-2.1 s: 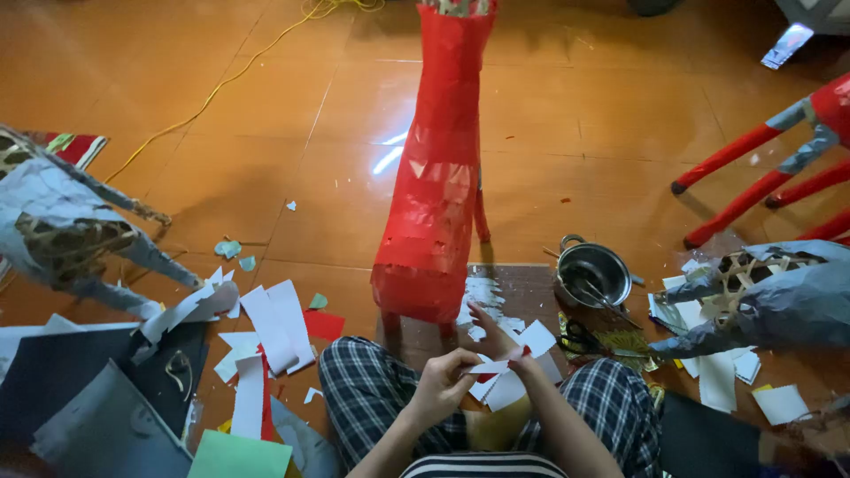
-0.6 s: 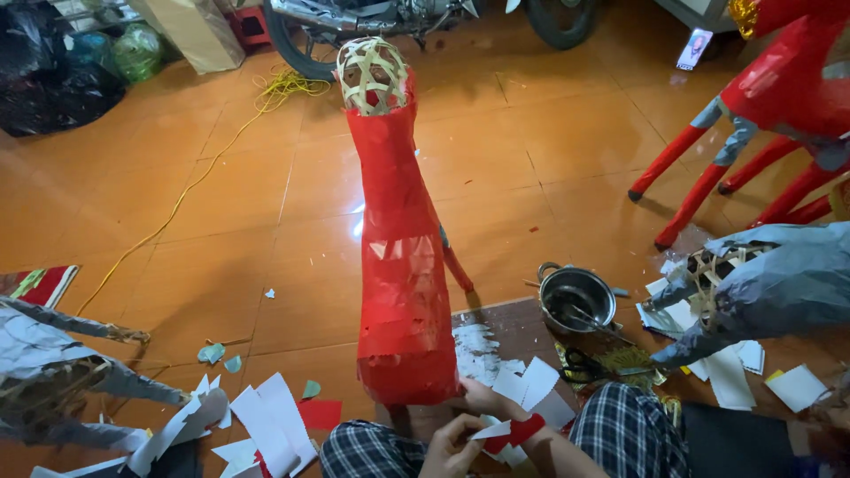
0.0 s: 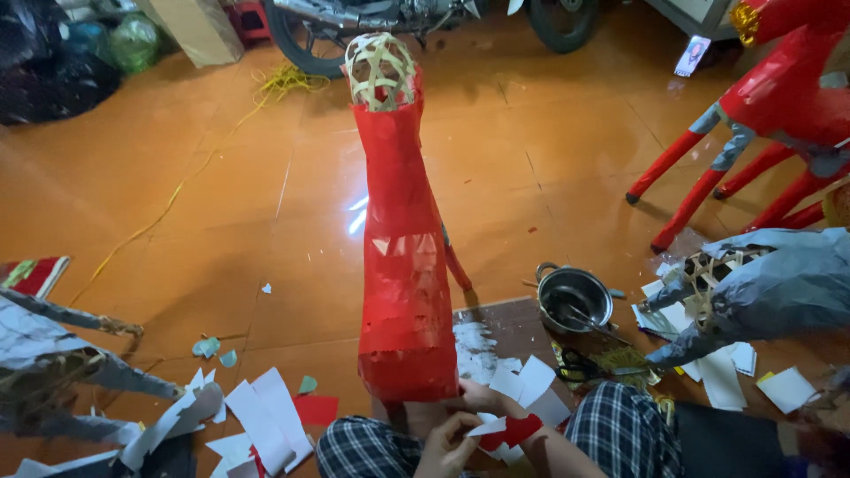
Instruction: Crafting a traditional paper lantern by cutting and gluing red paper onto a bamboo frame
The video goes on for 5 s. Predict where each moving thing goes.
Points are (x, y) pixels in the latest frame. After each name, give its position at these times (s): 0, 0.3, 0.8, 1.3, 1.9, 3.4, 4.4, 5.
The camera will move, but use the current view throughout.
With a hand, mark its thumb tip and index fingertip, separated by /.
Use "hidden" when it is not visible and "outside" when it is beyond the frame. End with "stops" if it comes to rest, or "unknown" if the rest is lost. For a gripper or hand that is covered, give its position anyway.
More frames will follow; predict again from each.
red paper horse with bare bamboo head: (402, 236) (402, 236) (402, 236) (402, 236) (402, 236) (395, 248) (399, 250) (398, 255)
small red and white paper strip: (502, 428) (504, 424) (507, 424) (500, 421) (476, 388) (379, 115) (388, 114) hidden
left hand: (474, 437)/(483, 430) (478, 436)/(483, 428) (477, 434)/(486, 422) (476, 431)/(484, 423) (460, 398)/(460, 384) (339, 126)/(353, 137) (347, 113)/(363, 106) (295, 396)/(322, 402)
right hand: (441, 402)/(436, 398) (458, 409)/(455, 370) (452, 397)/(435, 372) (433, 404)/(424, 397) (505, 414)/(485, 387) (419, 125)/(417, 136) (422, 100)/(443, 85) (460, 254)/(452, 242)

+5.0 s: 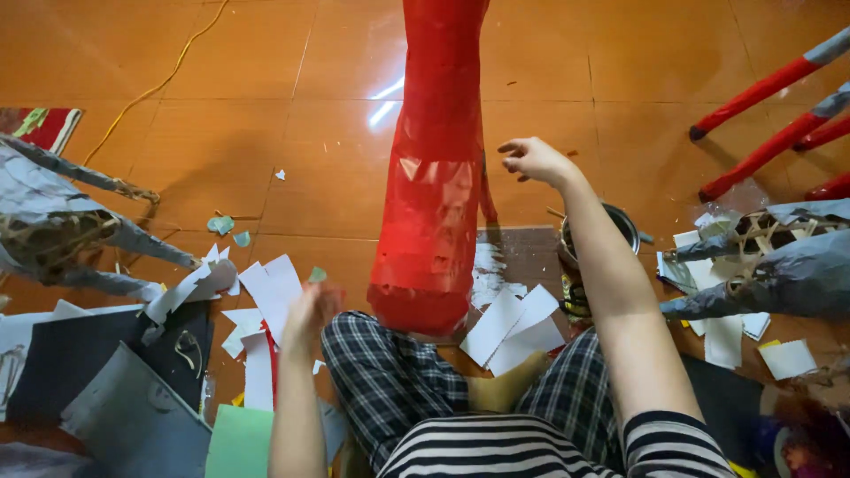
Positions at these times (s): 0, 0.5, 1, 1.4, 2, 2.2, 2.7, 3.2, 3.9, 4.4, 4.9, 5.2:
red paper horse with bare bamboo head: (436, 153) (453, 161) (505, 98) (482, 118) (476, 118) (481, 102) (478, 125) (477, 118) (573, 188) (613, 266) (515, 170) (512, 182)
left hand: (313, 280)/(339, 289) (489, 338)/(487, 332) (434, 274)/(432, 257) (480, 233)/(472, 215) (462, 232)/(443, 216) (448, 220)/(435, 199) (443, 222)/(431, 200) (445, 221)/(432, 198) (406, 231)/(377, 194) (377, 243)/(362, 212) (464, 256)/(453, 229) (459, 259)/(451, 233)
right hand: (506, 163)/(500, 148) (489, 172)/(478, 160) (521, 176)/(529, 170) (475, 222)/(483, 213) (496, 205)/(502, 194) (498, 209)/(515, 177) (498, 213)/(507, 201) (508, 177)/(512, 153) (566, 250)/(560, 201) (615, 311)/(606, 271) (537, 219)/(537, 193) (527, 224)/(530, 194)

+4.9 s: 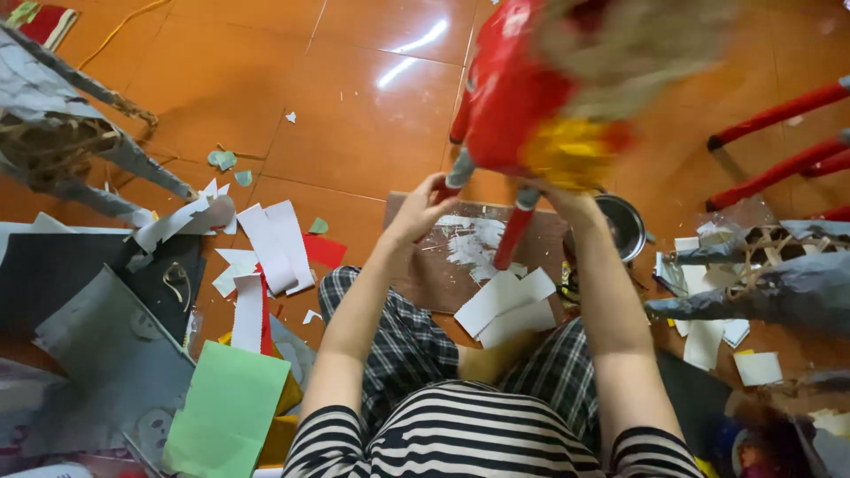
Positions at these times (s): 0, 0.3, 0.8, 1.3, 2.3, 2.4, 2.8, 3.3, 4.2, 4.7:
red paper horse with bare bamboo head: (538, 93) (532, 109) (536, 97) (541, 112) stops
wide white-backed paper strip: (486, 301) (486, 301) (486, 301) (486, 301) (486, 314) (483, 314) (482, 313) (485, 318) (475, 308) (470, 306)
left hand: (463, 205)/(455, 178) (456, 212)/(451, 184) (453, 205)/(446, 182) (442, 285)/(435, 269) (469, 331)/(465, 323) (471, 327)/(466, 312) (471, 330)/(474, 318) (470, 343)/(476, 326) (471, 316)/(474, 309) (466, 316)/(471, 305)
right hand: (539, 180)/(543, 155) (528, 184)/(536, 155) (497, 192)/(520, 165) (506, 303)/(509, 302) (487, 332)/(488, 319) (489, 326)/(491, 322) (492, 324)/(491, 331) (497, 323)/(496, 334) stops

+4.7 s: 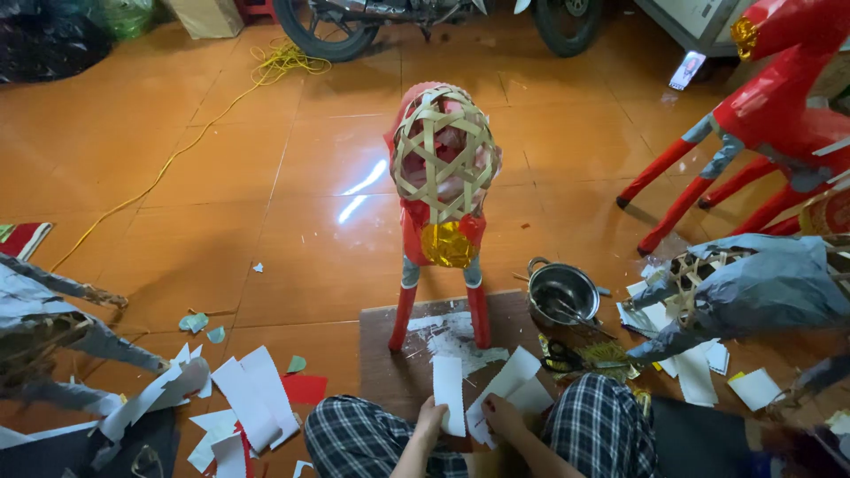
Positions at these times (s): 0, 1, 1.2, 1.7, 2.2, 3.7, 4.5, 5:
long red and white paper strip: (509, 378) (509, 378) (509, 378) (509, 378) (509, 378) (504, 378) (427, 376) (427, 380)
wide white-backed paper strip: (449, 394) (454, 391) (452, 391) (444, 392) (451, 390) (496, 418) stops
thin glue brush: (579, 317) (579, 317) (579, 317) (579, 317) (570, 314) (542, 332) (558, 332) (555, 325)
left hand: (447, 404)/(449, 391) (452, 406)/(453, 392) (451, 406)/(453, 391) (450, 408)/(443, 389) (447, 406)/(439, 387) (478, 399)/(472, 394) (424, 389)/(419, 384) (422, 393)/(423, 387)
right hand: (482, 404)/(484, 410) (482, 406)/(488, 412) (487, 404)/(482, 396) (470, 415)/(475, 427) (583, 327)/(582, 324) (562, 365)/(556, 355) (573, 363)/(564, 355) (572, 355)/(571, 342)

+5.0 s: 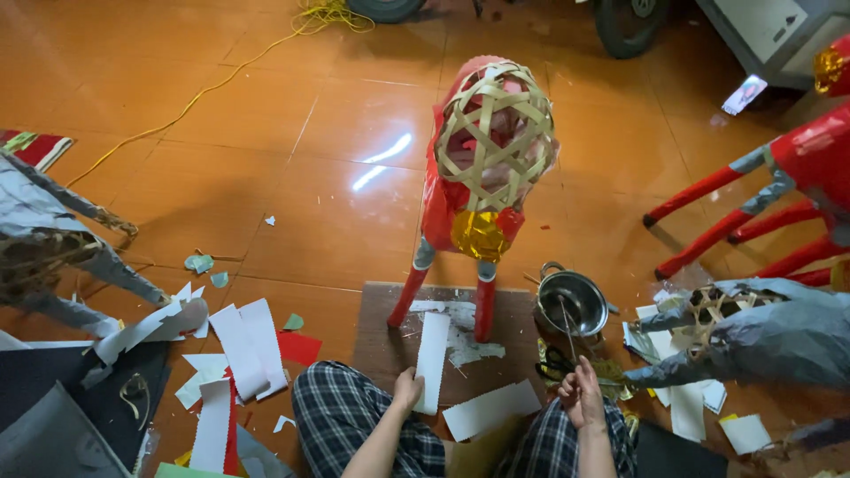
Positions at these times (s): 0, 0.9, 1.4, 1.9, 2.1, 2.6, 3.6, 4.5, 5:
long red and white paper strip: (432, 361) (433, 367) (435, 351) (428, 352) (425, 358) (423, 354) (430, 350) (431, 335) (436, 328)
thin glue brush: (568, 332) (570, 321) (555, 332) (469, 374) (436, 349) (445, 395) (427, 324) (517, 362) (576, 293)
left hand: (422, 374)/(424, 368) (422, 377)/(426, 377) (433, 381)/(427, 359) (431, 378)/(427, 368) (430, 383)/(424, 371) (425, 382)/(426, 385) (460, 409)/(442, 386) (435, 380)/(435, 374) (436, 365)/(433, 360)
right hand: (580, 365)/(582, 352) (572, 343)/(574, 329) (577, 363)/(574, 350) (503, 415)/(499, 409) (470, 386)/(465, 378) (480, 432)/(472, 418) (449, 358)/(437, 344) (519, 389)/(521, 368) (580, 317)/(581, 294)

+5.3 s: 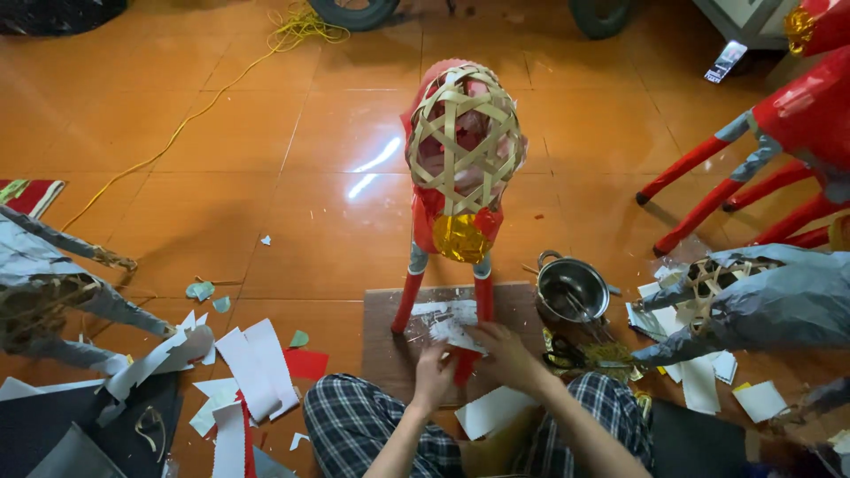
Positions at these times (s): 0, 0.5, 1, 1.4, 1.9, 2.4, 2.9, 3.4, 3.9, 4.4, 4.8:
long red and white paper strip: (460, 343) (468, 328) (343, 53) (435, 53) (442, 54) (403, 122) (399, 136) hidden hidden hidden hidden
thin glue brush: (586, 313) (586, 313) (586, 313) (586, 313) (586, 313) (586, 313) (586, 313) (586, 313) (586, 313) (586, 313) (573, 294)
left hand: (455, 358)/(453, 345) (415, 344)/(415, 337) (312, 35)/(309, 38) (339, 109)/(360, 87) (395, 135)/(397, 122) (400, 149)/(403, 134) (395, 153)/(419, 155) (411, 166)/(391, 122) (416, 169)/(384, 126) (434, 361)/(431, 355) (471, 431)/(462, 409)
right hand: (482, 361)/(471, 332) (536, 314)/(530, 312) (583, 11)/(577, 21) (539, 79)/(530, 80) (522, 113)/(519, 111) (502, 118)/(499, 121) (488, 128)/(488, 139) (511, 164)/(506, 114) (495, 199)/(508, 142) (459, 424)/(456, 418) (558, 346)/(562, 331)

